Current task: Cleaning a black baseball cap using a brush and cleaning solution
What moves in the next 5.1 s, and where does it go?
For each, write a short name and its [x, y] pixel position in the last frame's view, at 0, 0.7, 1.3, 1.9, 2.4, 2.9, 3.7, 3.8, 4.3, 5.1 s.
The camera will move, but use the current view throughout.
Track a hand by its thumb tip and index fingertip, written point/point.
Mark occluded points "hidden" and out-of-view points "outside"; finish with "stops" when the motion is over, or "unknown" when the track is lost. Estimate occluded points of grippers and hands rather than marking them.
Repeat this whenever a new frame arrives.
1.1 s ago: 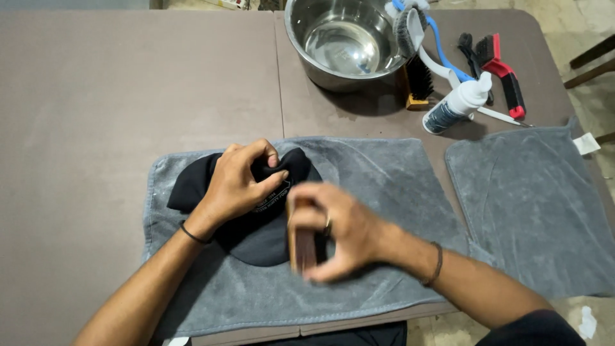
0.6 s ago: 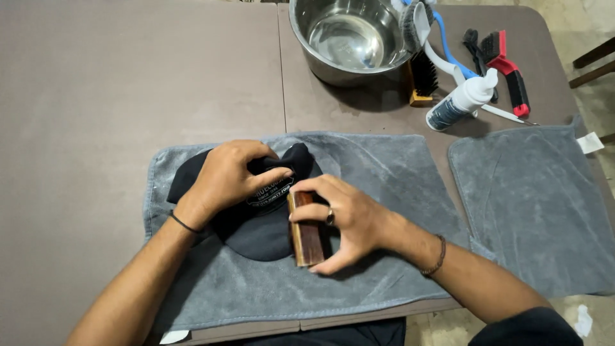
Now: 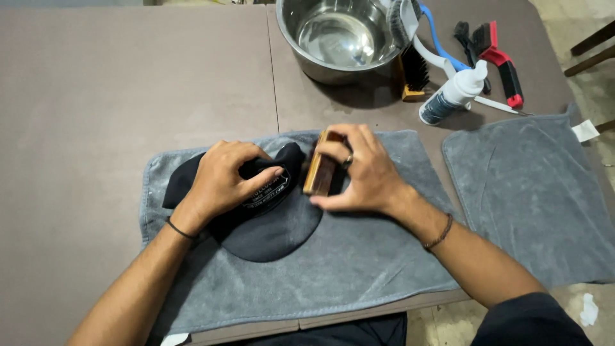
wooden block brush: [321, 164] [316, 207] [322, 188] [319, 163] [314, 142] [314, 140] [313, 186] [321, 138] [317, 149] [329, 164]
right hand: [315, 203]/[318, 150] [322, 239]/[295, 190] [325, 229]/[305, 183] [315, 197]/[318, 150] [301, 180]/[315, 138] [302, 176]/[316, 131] [311, 214]/[324, 176] [312, 173]/[335, 144] [308, 186]/[331, 156] [324, 197]/[344, 166]

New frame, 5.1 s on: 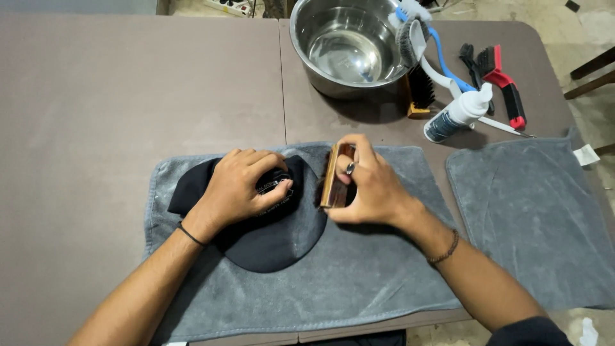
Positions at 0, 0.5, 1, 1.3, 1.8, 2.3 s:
wooden block brush: [335, 177] [336, 170] [339, 169] [313, 236] [317, 232] [322, 221]
right hand: [329, 209]/[350, 179] [327, 204]/[350, 176] [334, 203]/[355, 173] [322, 270]/[325, 232] [325, 265]/[329, 227] [319, 261]/[326, 211]

